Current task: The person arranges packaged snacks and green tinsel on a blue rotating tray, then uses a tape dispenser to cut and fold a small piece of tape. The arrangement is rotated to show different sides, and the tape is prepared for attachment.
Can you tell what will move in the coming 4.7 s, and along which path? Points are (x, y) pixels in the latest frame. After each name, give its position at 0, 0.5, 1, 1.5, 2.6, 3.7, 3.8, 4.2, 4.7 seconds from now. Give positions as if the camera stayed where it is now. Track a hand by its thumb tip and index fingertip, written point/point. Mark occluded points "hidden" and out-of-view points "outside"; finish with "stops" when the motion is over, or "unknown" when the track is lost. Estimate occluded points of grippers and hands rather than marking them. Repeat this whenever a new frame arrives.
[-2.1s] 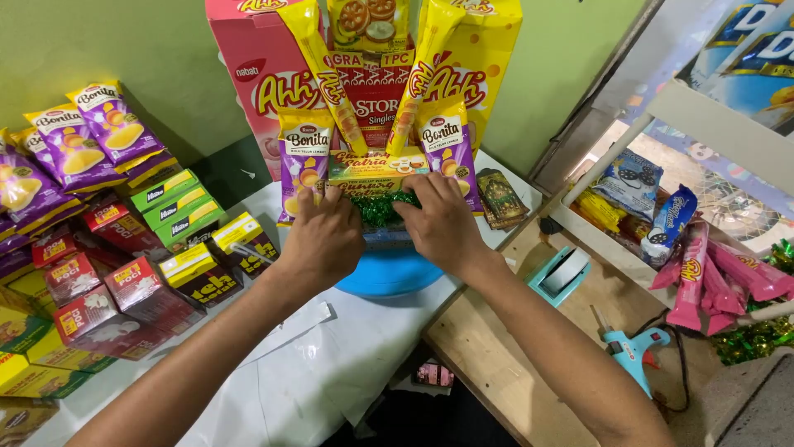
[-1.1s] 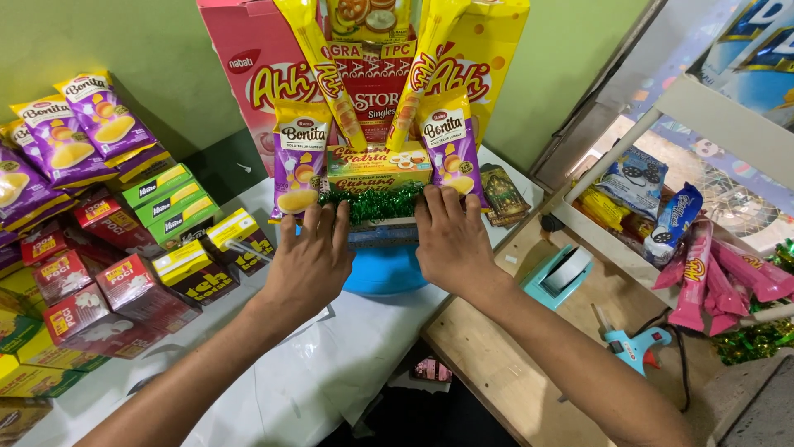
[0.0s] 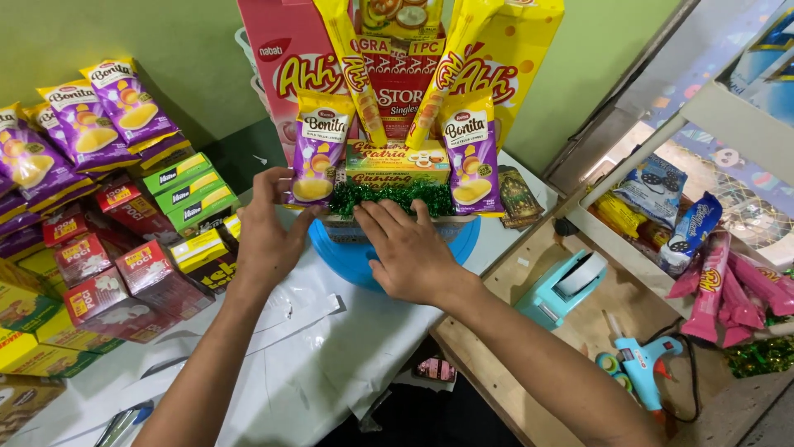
left hand: (314, 208)/(290, 170) (323, 202)/(298, 171) (333, 209)/(294, 180) (425, 216)/(424, 195) (437, 234)/(447, 194) (410, 249)/(404, 213) (404, 249)/(400, 209) (388, 258)/(407, 213) (390, 261)/(402, 212)
right hand: (378, 262)/(355, 211) (373, 263)/(353, 210) (375, 280)/(363, 233) (478, 199)/(487, 187) (495, 187)/(497, 179) (425, 237)/(419, 207) (429, 240)/(416, 202) (435, 247)/(410, 198) (432, 243)/(406, 202)

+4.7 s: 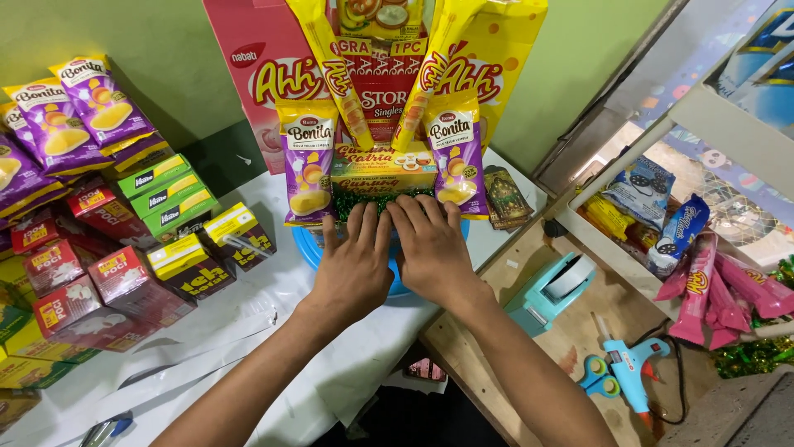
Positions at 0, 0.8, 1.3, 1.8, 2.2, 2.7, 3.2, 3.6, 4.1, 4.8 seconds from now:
green tinsel strip: (383, 201) (384, 201) (384, 202) (382, 203) (382, 203) (381, 203) (382, 205) (392, 205) (399, 206) (391, 206)
purple Bonita snack packet: (310, 161) (310, 161) (310, 161) (310, 161) (310, 161) (310, 161) (310, 161) (316, 170) (323, 182) (315, 181)
left hand: (375, 265)/(386, 215) (377, 268)/(376, 220) (409, 294)/(413, 222) (413, 262)/(407, 206) (415, 264)/(405, 208) (415, 259)/(403, 208) (415, 330)/(403, 293) (415, 344)/(410, 314) (410, 338)/(406, 314) (404, 335)/(402, 311)
right hand: (417, 247)/(390, 204) (408, 266)/(393, 215) (398, 326)/(399, 290) (392, 343)/(390, 313) (391, 342)/(390, 311) (392, 339)/(392, 316) (422, 309)/(430, 302) (425, 296)/(434, 284) (426, 293)/(438, 265) (423, 294)/(435, 263)

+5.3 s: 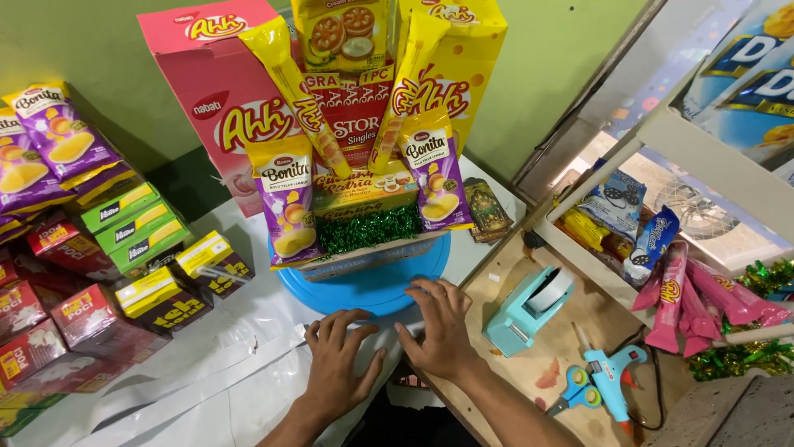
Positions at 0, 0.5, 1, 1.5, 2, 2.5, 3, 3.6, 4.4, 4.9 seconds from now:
snack gift basket arrangement: (352, 150) (351, 150) (351, 150) (351, 150) (351, 150) (353, 149) (386, 149) (380, 148) (325, 163) (358, 152)
green tinsel strip: (368, 230) (367, 230) (367, 230) (367, 230) (367, 230) (363, 231) (326, 219) (328, 222) (401, 219) (347, 235)
purple Bonita snack packet: (289, 201) (286, 201) (286, 201) (286, 201) (286, 201) (281, 198) (290, 137) (292, 138) (327, 246) (273, 175)
purple Bonita snack packet: (434, 171) (434, 171) (434, 171) (434, 171) (434, 171) (434, 175) (398, 224) (399, 228) (418, 134) (429, 204)
left hand: (382, 351)/(376, 330) (382, 349)/(376, 331) (383, 348)/(377, 329) (383, 348)/(378, 329) (380, 345)/(375, 329) (375, 339)/(369, 323) (371, 340)/(356, 319) (384, 364)/(379, 343) (375, 356)/(370, 341) (367, 345)/(362, 334)
right hand: (397, 324)/(406, 294) (396, 326)/(406, 296) (399, 325)/(408, 294) (399, 325)/(408, 294) (399, 326)/(406, 298) (400, 324)/(410, 283) (403, 326)/(411, 293) (420, 311)/(430, 272) (418, 307)/(431, 268) (430, 309)/(441, 284)

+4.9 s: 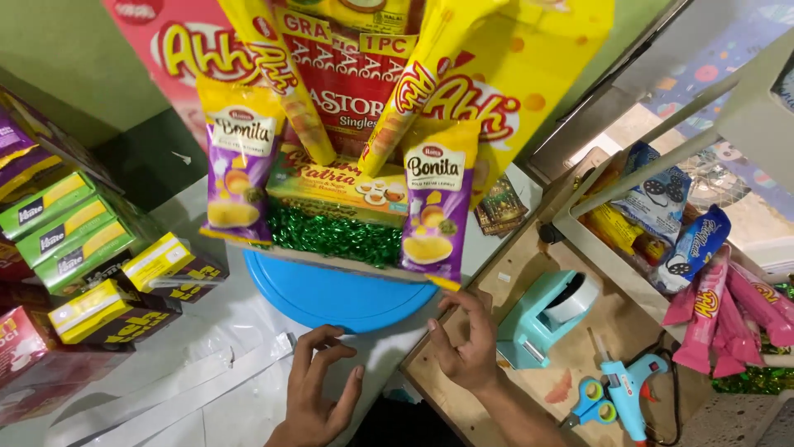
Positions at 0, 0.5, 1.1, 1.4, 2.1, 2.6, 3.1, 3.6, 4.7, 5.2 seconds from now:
snack gift basket arrangement: (347, 134) (385, 165) (342, 145) (315, 175) (342, 129) (335, 131) stops
blue rotating tray: (344, 266) (342, 252) (347, 264) (360, 252) (347, 268) (352, 269) stops
green tinsel strip: (335, 236) (289, 186) (373, 175) (414, 170) (336, 233) (351, 234) (359, 235) stops
purple Bonita snack packet: (238, 164) (307, 87) hidden hidden (239, 163) (245, 188) (252, 202) stops
purple Bonita snack packet: (434, 201) (321, 239) hidden hidden (432, 193) (441, 172) (442, 161) stops
left hand: (359, 366)/(353, 353) (347, 360)/(335, 345) (338, 353)/(326, 344) (334, 354)/(310, 325) (328, 343)/(309, 322) stops
right hand: (433, 322)/(445, 294) (406, 342)/(424, 320) (396, 347)/(402, 307) (405, 347)/(405, 321) (414, 327)/(417, 299) (423, 316)/(434, 276) stops

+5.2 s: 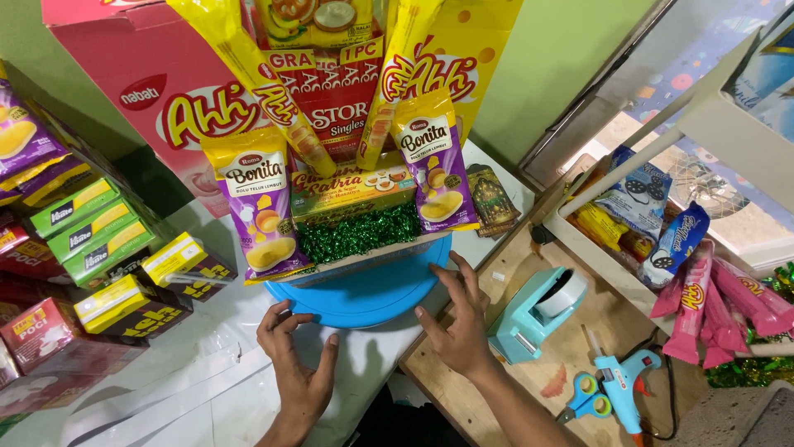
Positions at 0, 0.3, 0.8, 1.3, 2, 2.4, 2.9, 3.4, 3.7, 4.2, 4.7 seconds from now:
green tinsel strip: (360, 233) (360, 233) (360, 233) (360, 233) (360, 233) (360, 233) (360, 233) (360, 233) (358, 233) (339, 232) (326, 228)
purple Bonita snack packet: (261, 205) (261, 205) (261, 205) (261, 205) (261, 205) (261, 205) (261, 205) (261, 205) (260, 202) (249, 173) (253, 150)
purple Bonita snack packet: (434, 164) (434, 164) (434, 164) (434, 164) (434, 164) (434, 164) (434, 164) (434, 164) (433, 163) (426, 187) (415, 207)
right hand: (420, 308)/(430, 268) (419, 310)/(430, 268) (419, 308)/(430, 268) (419, 309)/(428, 269) (418, 310)/(429, 269) (419, 311)/(428, 269) (419, 309)/(429, 269) (420, 309)/(429, 267) (419, 309)/(429, 269) (445, 297)/(437, 279) (433, 301)/(442, 262)

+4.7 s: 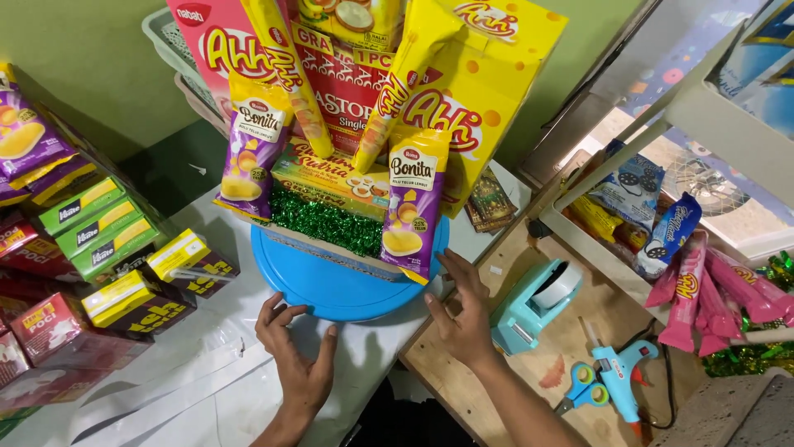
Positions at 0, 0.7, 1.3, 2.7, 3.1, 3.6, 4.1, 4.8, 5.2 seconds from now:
snack gift basket arrangement: (347, 134) (342, 133) (342, 133) (332, 138) (359, 147) (349, 161) (335, 135) (325, 164) (335, 164)
green tinsel strip: (325, 223) (327, 223) (327, 223) (347, 226) (301, 202) (287, 196) (341, 224) (403, 166) hidden
purple Bonita snack packet: (253, 148) (253, 154) (253, 154) (251, 185) (278, 114) (303, 119) (252, 173) (412, 219) (452, 206)
purple Bonita snack packet: (412, 201) (409, 204) (409, 204) (420, 170) (357, 217) (283, 239) (417, 181) (371, 101) hidden
left hand: (330, 326)/(305, 309) (337, 323)/(311, 308) (340, 324)/(312, 309) (343, 352)/(331, 317) (311, 340)/(301, 297) (318, 337)/(293, 291) (452, 403)/(444, 356) (411, 378)/(392, 342) (401, 378)/(382, 343)
right hand: (431, 294)/(440, 256) (418, 301)/(432, 257) (418, 307)/(433, 259) (439, 295)/(442, 277) (439, 293)/(442, 280) (438, 290)/(442, 282) (441, 297)/(442, 280) (435, 296)/(439, 268) (424, 309)/(435, 281)

